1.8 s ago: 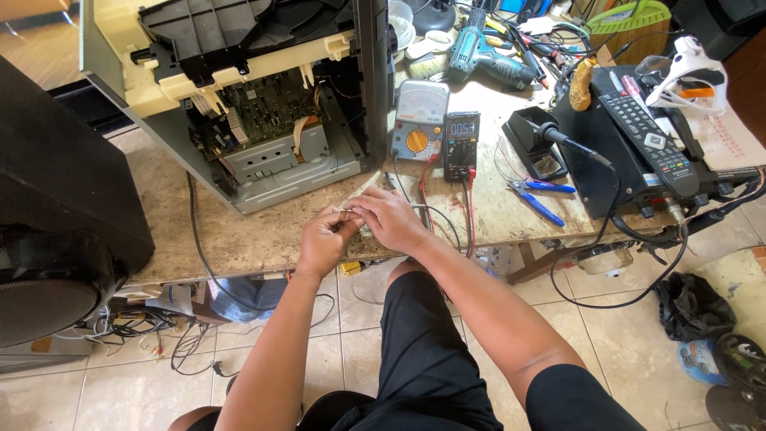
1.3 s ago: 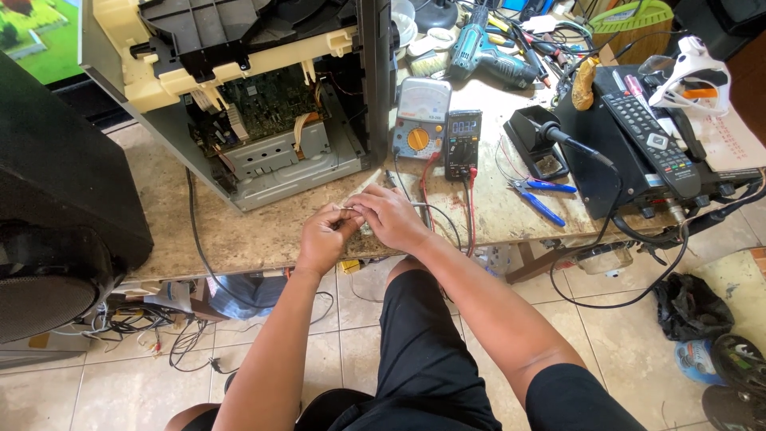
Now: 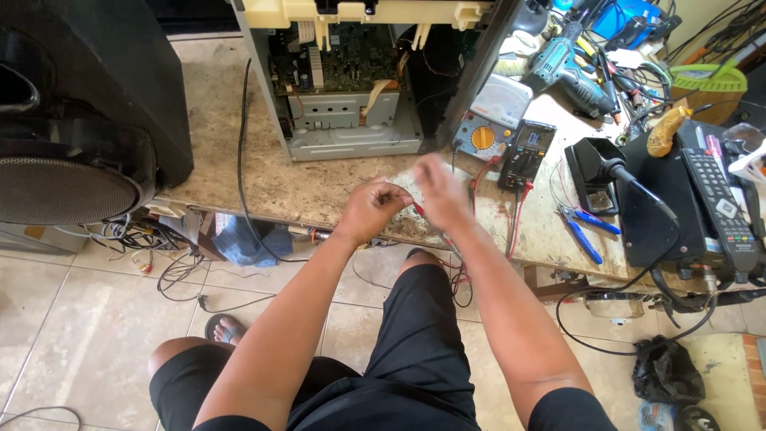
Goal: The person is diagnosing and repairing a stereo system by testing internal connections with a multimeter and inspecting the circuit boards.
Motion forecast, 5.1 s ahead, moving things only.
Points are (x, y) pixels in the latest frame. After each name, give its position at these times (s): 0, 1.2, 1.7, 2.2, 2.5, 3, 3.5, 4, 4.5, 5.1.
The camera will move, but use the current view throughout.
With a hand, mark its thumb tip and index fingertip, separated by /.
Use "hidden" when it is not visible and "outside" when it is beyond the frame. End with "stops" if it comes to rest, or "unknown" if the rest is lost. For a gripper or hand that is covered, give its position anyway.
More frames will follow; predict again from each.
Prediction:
pair of red and black test probes: (421, 212) (537, 198) (542, 214) stops
tiny electronic component: (405, 199) (402, 180) (409, 190) (413, 196) (410, 197) (414, 201) (411, 197) hidden hidden hidden
left hand: (408, 200)/(407, 196) (401, 189)/(401, 177) (406, 194)/(405, 184) (409, 200)/(409, 189) (409, 203)/(408, 191) (413, 202)/(410, 190) (407, 200)/(410, 191) (396, 193)/(396, 186) (255, 155)/(258, 153) (279, 159)/(270, 162)
right hand: (415, 173)/(412, 174) (527, 185)/(546, 169) (415, 191)/(414, 193) (419, 198)/(418, 199) (450, 181)/(444, 185) (421, 203)/(418, 201) (414, 196)/(415, 192) (442, 177)/(432, 184) (414, 191)/(415, 190) (407, 198)/(409, 196)

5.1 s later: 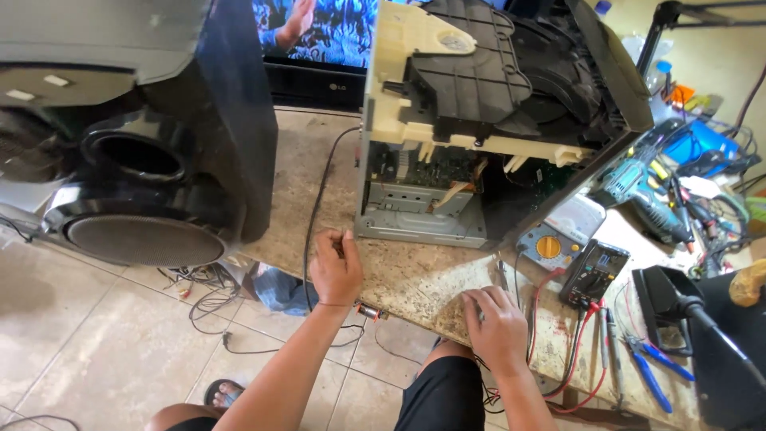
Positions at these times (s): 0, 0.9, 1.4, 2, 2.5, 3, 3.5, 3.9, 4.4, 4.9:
black digital multimeter: (594, 274) (594, 274) (601, 264) (625, 281) stops
left hand: (349, 236)/(340, 236) (351, 234)/(344, 240) (355, 233)/(347, 238) (351, 236)/(346, 241) (350, 237)/(346, 244) (355, 239)/(359, 241) (357, 240)/(357, 242) (356, 242)/(356, 248) stops
right hand: (466, 298)/(467, 295) (524, 313)/(525, 310) (579, 262)/(633, 243) (543, 295)/(583, 266) (427, 335)/(455, 279) (437, 334)/(480, 275) (436, 332)/(458, 281) (436, 335)/(468, 278) (437, 332)/(459, 282) (434, 334)/(453, 286)

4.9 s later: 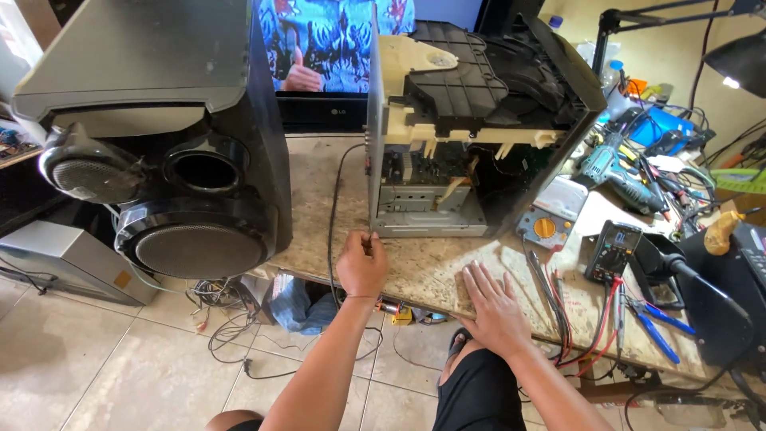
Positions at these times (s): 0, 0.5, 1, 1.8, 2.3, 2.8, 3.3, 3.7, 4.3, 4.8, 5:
black power cord with plug: (333, 287) (333, 287) (333, 287) (333, 287) (333, 287) (333, 287) (333, 287) (333, 287) (333, 287) (332, 376) (382, 380)
left hand: (373, 237)/(370, 245) (370, 237)/(366, 242) (370, 238)/(366, 242) (370, 238)/(365, 242) (374, 287)/(367, 288) (316, 429)/(309, 430) outside (333, 413)/(331, 414) (380, 384)/(388, 362) (299, 388)/(339, 386) (239, 396)/(262, 390)
right hand: (452, 316)/(463, 269) (456, 319)/(460, 271) (457, 320)/(463, 268) (457, 321)/(462, 269) (447, 318)/(459, 270) (449, 317)/(461, 271) (450, 321)/(463, 273) (445, 323)/(462, 275) (415, 354)/(418, 326) (314, 405)/(315, 392) (365, 404)/(359, 401)

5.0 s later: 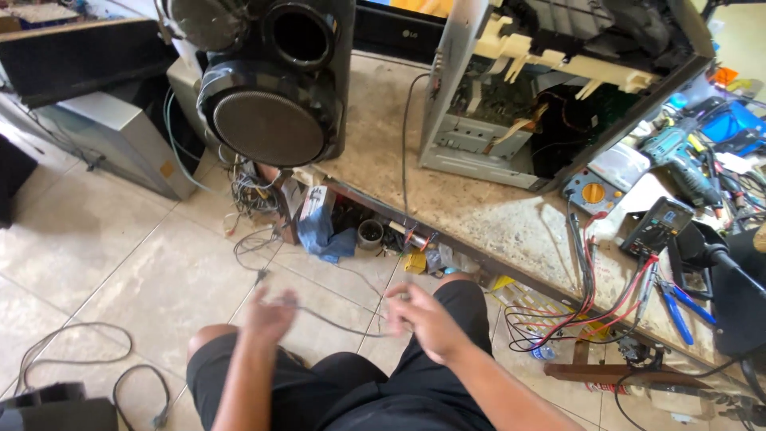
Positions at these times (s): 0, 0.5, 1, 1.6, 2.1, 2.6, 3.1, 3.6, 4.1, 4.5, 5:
black power cord with plug: (401, 299) (532, 266) (507, 317) (507, 322) (519, 315) (521, 315) (533, 308) (519, 316) (524, 330) (483, 238) (492, 227)
left hand: (268, 286)/(286, 288) (102, 306)/(99, 313) (196, 292)/(208, 295) (244, 287)/(260, 291) (247, 284)/(262, 288) (248, 284)/(263, 287) (249, 284)/(264, 287) (257, 277)/(271, 281) (280, 274)/(291, 279) (305, 273)/(312, 277) (322, 271)/(324, 276)
right hand: (393, 302)/(386, 300) (523, 263)/(520, 258) (483, 168)/(491, 150) (460, 129)/(469, 85) (465, 127)/(462, 90) (462, 131)/(465, 86) (456, 123)/(461, 86) (460, 127)/(477, 79) (524, 207)/(540, 195) (474, 237)/(472, 230) (492, 218)/(488, 219)

